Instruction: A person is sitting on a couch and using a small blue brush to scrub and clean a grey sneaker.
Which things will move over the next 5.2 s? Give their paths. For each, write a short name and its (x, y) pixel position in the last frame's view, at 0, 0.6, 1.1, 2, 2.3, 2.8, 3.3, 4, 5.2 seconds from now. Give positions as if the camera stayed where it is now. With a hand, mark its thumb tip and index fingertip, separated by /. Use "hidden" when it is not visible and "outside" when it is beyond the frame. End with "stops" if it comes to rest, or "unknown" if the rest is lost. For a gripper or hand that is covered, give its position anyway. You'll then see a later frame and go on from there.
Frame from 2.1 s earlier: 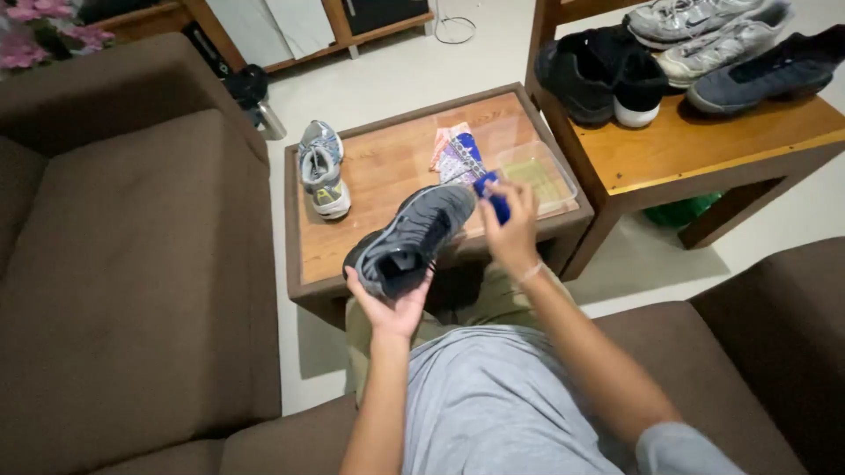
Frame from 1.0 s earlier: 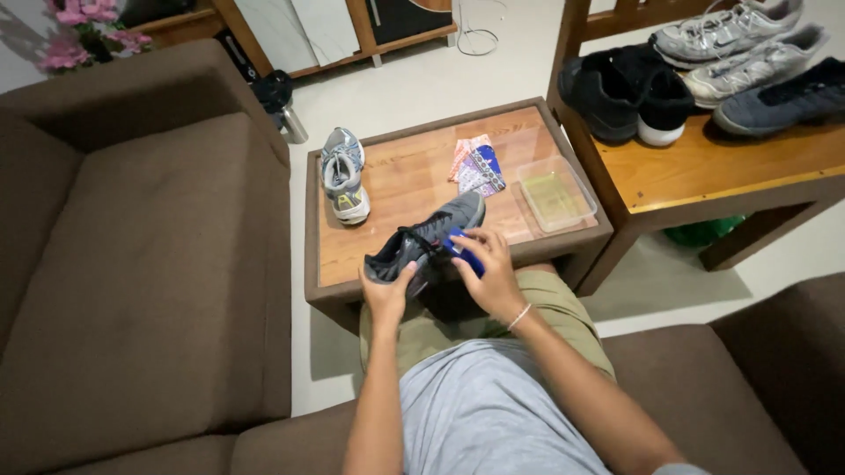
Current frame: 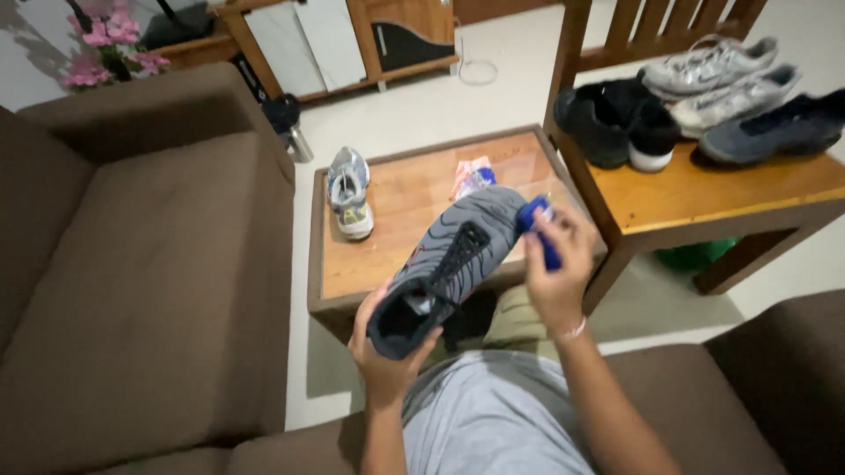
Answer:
grey and black sneaker: (449, 267) (440, 259) (439, 261) (441, 285) (445, 284) (436, 282) (461, 301) (446, 283) (437, 276)
small blue brush: (540, 232) (487, 280) (523, 252) (505, 238) (552, 187) (550, 192) (515, 218) (519, 256) (511, 267)
left hand: (435, 328)/(382, 291) (413, 310)/(380, 284) (419, 323)/(371, 292) (417, 347)/(386, 330) (432, 347)/(383, 319) (430, 340)/(380, 314) (426, 364)/(415, 337) (439, 342)/(380, 307) (413, 330)/(381, 310)
right hand: (533, 234)/(538, 214) (467, 292)/(468, 281) (509, 257)/(513, 237) (486, 246)/(488, 223) (541, 190)/(547, 171) (544, 197)/(547, 181) (504, 223)/(503, 200) (509, 261)/(513, 236) (500, 267)/(508, 247)

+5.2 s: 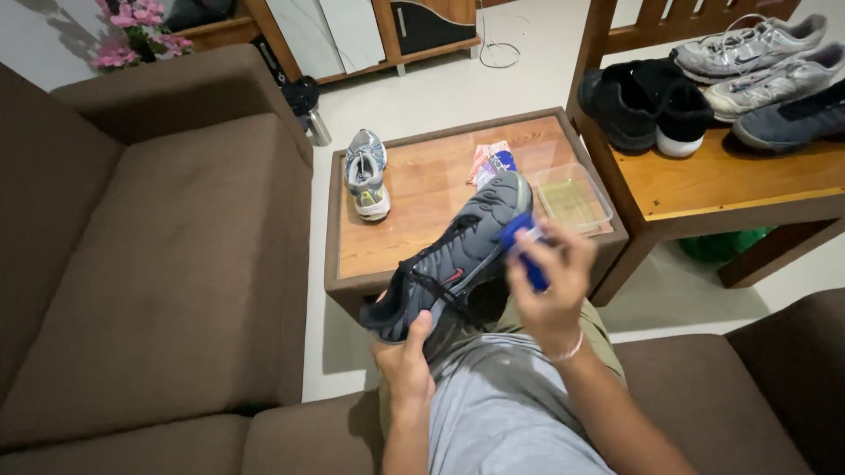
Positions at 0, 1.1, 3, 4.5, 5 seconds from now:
grey and black sneaker: (450, 260) (423, 252) (439, 259) (423, 254) (426, 259)
small blue brush: (526, 249) (523, 221) (518, 240) (573, 165) (553, 171)
left hand: (425, 313)/(394, 293) (420, 290)/(380, 284) (438, 304)/(391, 288) (415, 297)/(376, 286) (416, 301)/(374, 288)
right hand: (514, 251)/(522, 231) (526, 208)/(527, 207) unknown

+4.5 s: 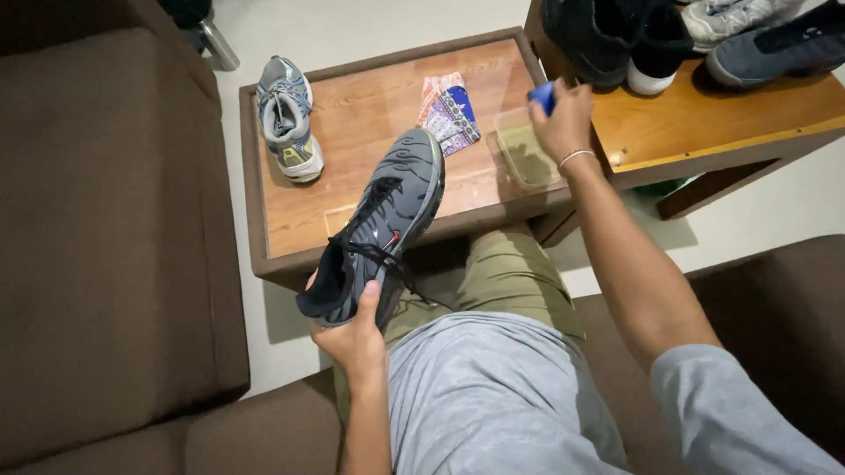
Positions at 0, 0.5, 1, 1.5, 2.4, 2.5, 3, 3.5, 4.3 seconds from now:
grey and black sneaker: (378, 226) (382, 230) (412, 249) (428, 288) (435, 256) (438, 254) (433, 253) (443, 242) (426, 256)
small blue brush: (543, 98) (529, 112) (524, 182) (495, 209) (484, 274) (530, 225) (495, 246) (484, 258) (503, 241)
left hand: (372, 280)/(323, 268) (374, 282)/(321, 269) (391, 316)/(343, 289) (421, 371)/(356, 345) (415, 317)/(361, 291) (418, 318)/(366, 292) (419, 313)/(370, 287) (424, 299)/(379, 280) (407, 323)/(359, 298)
right hand: (533, 101)/(550, 91) (511, 126)/(541, 88) (500, 198)/(519, 166) (481, 223)/(496, 192) (467, 286)/(486, 268) (501, 241)/(528, 218) (480, 262)/(497, 232) (468, 288)/(472, 267) (497, 256)/(510, 231)

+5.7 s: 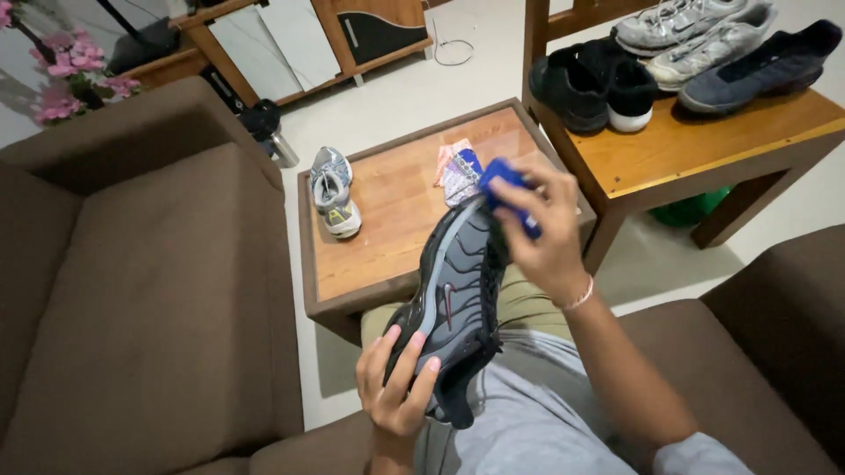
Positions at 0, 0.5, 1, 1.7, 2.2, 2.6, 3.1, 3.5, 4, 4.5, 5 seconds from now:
grey and black sneaker: (456, 301) (452, 284) (425, 255) (431, 267) (381, 272) (389, 283) (434, 269) (422, 285) (412, 293) (424, 305) (438, 300)
small blue brush: (510, 197) (522, 240) (455, 281) (492, 239) (535, 167) (521, 165) (519, 181) (508, 204) (457, 239) (449, 234) (444, 230)
left hand: (433, 364)/(434, 364) (430, 357)/(403, 335) (415, 319)/(373, 305) (410, 326)/(381, 313) (363, 328)/(365, 325) (367, 340)/(353, 329) (402, 336)/(372, 311) (417, 373)/(359, 339) (400, 369)/(373, 359) (409, 373)/(403, 372) (426, 355)/(432, 362)
right hand: (494, 215)/(492, 190) (509, 252)/(513, 227) (455, 290)/(452, 275) (477, 253)/(480, 237) (529, 182)/(533, 165) (517, 172)/(519, 152) (507, 196)/(511, 171) (494, 220)/(491, 194) (459, 253)/(448, 232) (450, 254)/(435, 239) (446, 261)/(422, 252)

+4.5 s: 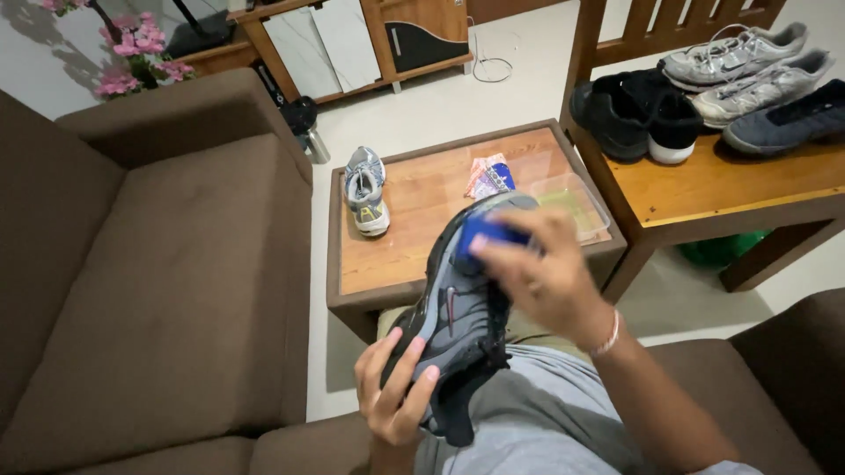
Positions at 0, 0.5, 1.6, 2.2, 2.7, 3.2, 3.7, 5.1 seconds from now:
grey and black sneaker: (459, 307) (472, 304) (461, 300) (462, 302) (433, 274) (444, 276) stops
small blue brush: (492, 240) (488, 236) (480, 251) (458, 271) (563, 189) (494, 265) (544, 215) (548, 212)
left hand: (437, 373)/(432, 371) (453, 358)/(460, 364) (456, 358)/(467, 362) (457, 358)/(472, 362) (410, 330)/(374, 308) (408, 324)/(384, 302) (424, 361)/(375, 330) (413, 348)/(369, 318)
right hand: (489, 260)/(479, 243) (484, 267)/(465, 255) (478, 279)/(460, 262) (467, 286)/(443, 272) (562, 195)/(564, 178) (497, 271)/(485, 255) (532, 233)/(534, 206) (539, 233)/(544, 205)

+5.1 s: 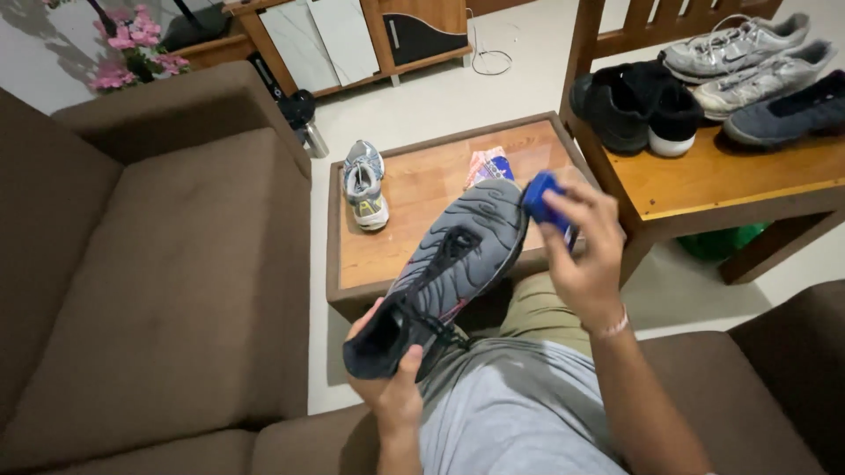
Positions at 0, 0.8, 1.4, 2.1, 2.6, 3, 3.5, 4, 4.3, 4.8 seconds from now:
grey and black sneaker: (445, 273) (451, 263) (452, 256) (426, 268) (450, 238) (472, 244) (470, 243) (483, 255) (471, 250) (448, 268)
small blue brush: (549, 207) (498, 259) (453, 304) (554, 196) (474, 302) (475, 311) (459, 334) (477, 302) (466, 298) (557, 189)
left hand: (415, 344)/(371, 315) (419, 323)/(394, 304) (418, 320)/(399, 303) (405, 295)/(399, 307) (400, 298)/(416, 294) (413, 327)/(434, 323) (414, 325)/(431, 325) (416, 327)/(433, 325) (409, 321)/(428, 326) (408, 305)/(410, 310)
right hand: (541, 229)/(545, 200) (487, 277)/(483, 263) (456, 315)/(450, 298) (555, 203)/(556, 184) (472, 314)/(467, 293) (477, 325)/(466, 312) (465, 347)/(449, 345) (478, 314)/(466, 306) (470, 310)/(461, 299) (549, 199)/(553, 187)

